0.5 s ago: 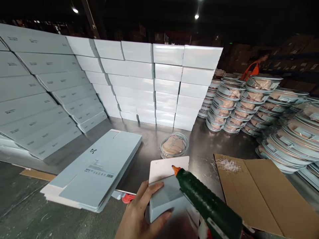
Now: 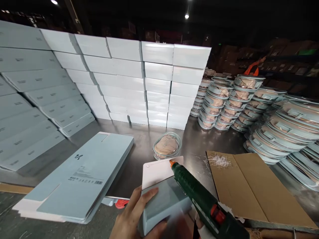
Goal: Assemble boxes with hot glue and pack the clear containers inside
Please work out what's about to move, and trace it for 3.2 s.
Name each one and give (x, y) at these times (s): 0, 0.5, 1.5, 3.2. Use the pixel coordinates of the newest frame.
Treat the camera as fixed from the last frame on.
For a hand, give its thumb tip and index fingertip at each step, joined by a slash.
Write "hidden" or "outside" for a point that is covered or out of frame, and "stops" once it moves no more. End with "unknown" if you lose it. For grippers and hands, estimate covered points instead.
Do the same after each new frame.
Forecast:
green hot glue gun: (222, 189) (240, 179) (225, 170) hidden
pale blue cardboard box: (164, 198) (165, 205) (169, 217) (176, 187)
clear oval container: (166, 145) (166, 145) (166, 145) (185, 164)
left hand: (159, 216)/(155, 189) (150, 220)/(150, 191) (158, 216)/(163, 202) (161, 193)/(160, 159)

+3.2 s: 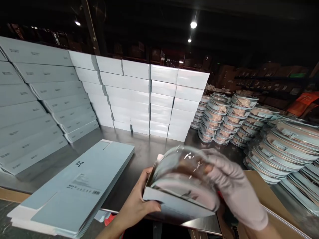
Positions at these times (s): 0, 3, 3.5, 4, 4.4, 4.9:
green hot glue gun: hidden hidden (225, 196) (228, 193) (232, 191) (232, 191)
pale blue cardboard box: (174, 202) (179, 183) (176, 189) (171, 192) stops
left hand: (160, 207)/(160, 172) (173, 195)/(174, 174) (167, 193)/(167, 173) (156, 209)/(161, 181) (159, 205)/(162, 181) (160, 204)/(165, 196)

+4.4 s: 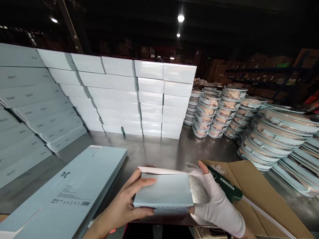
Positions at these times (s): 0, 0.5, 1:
pale blue cardboard box: (163, 193) (162, 194) (187, 164)
left hand: (152, 208)/(154, 182) (152, 207)/(157, 197) (149, 179)/(144, 163)
right hand: (187, 208)/(195, 161) (183, 205)/(171, 198) (197, 180)/(194, 158)

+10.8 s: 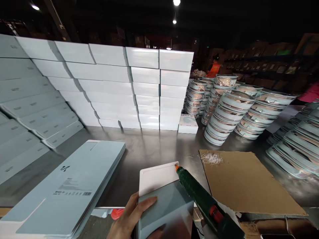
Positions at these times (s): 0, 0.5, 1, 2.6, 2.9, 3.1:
pale blue cardboard box: (162, 207) (162, 212) (164, 218) hidden (165, 177) (170, 181)
clear oval container: (238, 100) (238, 100) (238, 100) (241, 95) hidden hidden

